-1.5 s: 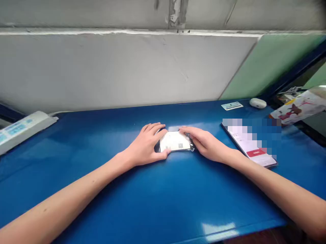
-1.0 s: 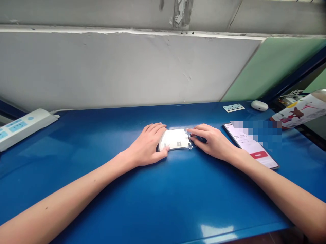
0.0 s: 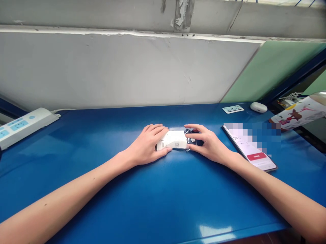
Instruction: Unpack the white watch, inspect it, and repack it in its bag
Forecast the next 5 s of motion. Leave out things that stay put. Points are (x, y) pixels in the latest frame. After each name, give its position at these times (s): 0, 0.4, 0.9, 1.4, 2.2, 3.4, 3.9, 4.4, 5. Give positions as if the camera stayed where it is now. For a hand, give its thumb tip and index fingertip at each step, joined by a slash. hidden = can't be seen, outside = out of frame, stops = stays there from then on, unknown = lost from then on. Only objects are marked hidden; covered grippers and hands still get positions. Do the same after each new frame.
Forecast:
white wristwatch: hidden hidden (188, 139) (192, 136) (198, 137) (196, 123) (193, 130) (179, 102) (174, 116)
left hand: (171, 149)/(171, 132) (171, 151)/(172, 133) (170, 150)/(171, 133) (170, 148)/(170, 132) (170, 149)/(169, 132) (171, 146)/(165, 123) (185, 151)/(188, 138) (184, 122)/(193, 142) (188, 135)/(198, 142)
right hand: (187, 145)/(183, 139) (188, 145)/(183, 141) (191, 142)/(187, 138) (197, 140)/(193, 136) (195, 143)/(189, 135) (202, 127)/(198, 120) (196, 131)/(193, 125) (173, 106)/(170, 116) (171, 110)/(157, 119)

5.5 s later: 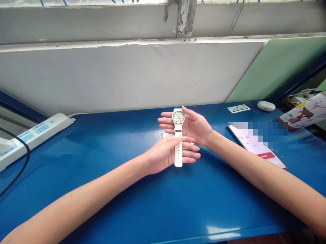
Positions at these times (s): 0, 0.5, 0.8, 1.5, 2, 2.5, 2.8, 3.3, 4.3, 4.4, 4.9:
white wristwatch: (178, 118) (177, 120) (176, 120) (181, 118) (182, 117) (183, 116) (185, 114) (177, 120) (179, 126) stops
left hand: (184, 136)/(195, 142) (185, 137)/(195, 144) (183, 136)/(195, 144) (184, 133)/(194, 143) (190, 142)/(197, 146) (195, 152)/(201, 151) (193, 144)/(195, 137) (187, 135)/(190, 132) (187, 138)/(192, 144) stops
right hand: (180, 107)/(163, 115) (179, 108)/(162, 119) (177, 114)/(162, 120) (172, 114)/(164, 123) (174, 113)/(165, 113) (177, 108)/(168, 108) (187, 100)/(176, 102) (174, 107)/(173, 115) (181, 99)/(161, 115) (181, 98)/(162, 115) (175, 110)/(164, 118)

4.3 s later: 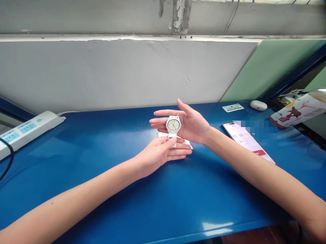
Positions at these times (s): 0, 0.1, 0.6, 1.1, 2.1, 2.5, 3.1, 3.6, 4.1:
white wristwatch: (174, 125) (174, 126) (174, 125) (170, 119) (195, 130) (193, 133) (188, 137) stops
left hand: (182, 137)/(187, 143) (181, 136)/(187, 143) (183, 138)/(189, 143) (164, 130)/(169, 122) (175, 149)/(174, 130) (172, 146)/(175, 131) stops
right hand: (176, 98)/(156, 114) (177, 97)/(156, 114) (170, 108)/(159, 117) (179, 117)/(172, 113) (197, 123)/(199, 127) (197, 125)/(193, 124) (193, 136)/(188, 131) (189, 141)/(183, 138) (190, 140)/(187, 139)

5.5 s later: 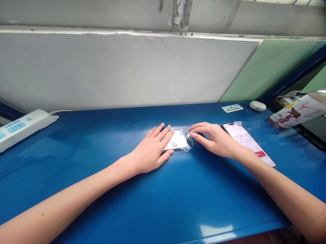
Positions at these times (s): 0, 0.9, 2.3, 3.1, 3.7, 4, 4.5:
white wristwatch: hidden hidden hidden hidden hidden (191, 134) (184, 144)
clear plastic bag with white card: (174, 140) (173, 141) (171, 141) (173, 141) (182, 133) (190, 135) (184, 147)
left hand: (173, 152)/(175, 132) (173, 152)/(175, 134) (174, 152)/(171, 131) (174, 150)/(172, 134) (173, 148)/(173, 130) (173, 150)/(169, 125) (178, 165)/(173, 125)
right hand: (191, 135)/(187, 137) (186, 144)/(179, 144) (181, 145)/(173, 138) (186, 139)/(179, 129) (197, 130)/(193, 129) (199, 122)/(199, 126) (189, 129)/(186, 132)

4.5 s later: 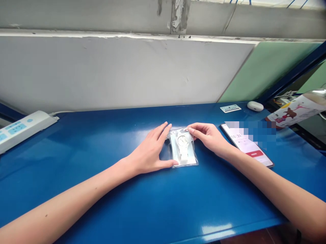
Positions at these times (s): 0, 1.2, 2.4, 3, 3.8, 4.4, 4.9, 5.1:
white wristwatch: (183, 144) (178, 142) (178, 141) stops
clear plastic bag with white card: (183, 147) (179, 145) (179, 144) (178, 140) stops
left hand: (177, 164)/(172, 125) (176, 163)/(175, 132) (176, 160)/(172, 130) (170, 148)/(170, 131) (173, 152)/(167, 131) (171, 156)/(169, 132) (170, 153)/(169, 133) (170, 153)/(169, 133)
right hand: (188, 129)/(185, 132) (185, 160)/(178, 129) (186, 159)/(181, 126) (187, 139)/(184, 126) (187, 147)/(182, 127) (189, 150)/(183, 128) (190, 151)/(181, 132) (190, 142)/(183, 137)

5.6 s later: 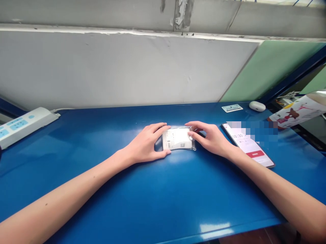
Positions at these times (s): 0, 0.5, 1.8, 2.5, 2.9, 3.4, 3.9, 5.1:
clear plastic bag with white card: (179, 138) (177, 140) (177, 140) (173, 138) stops
left hand: (169, 152)/(171, 128) (169, 151)/(170, 132) stops
right hand: (189, 133)/(184, 127) (189, 150)/(184, 128) (189, 138)/(178, 133) (189, 138)/(187, 140) (188, 140)/(183, 134) (187, 141)/(181, 135) (185, 144)/(183, 142) (184, 144)/(181, 139)

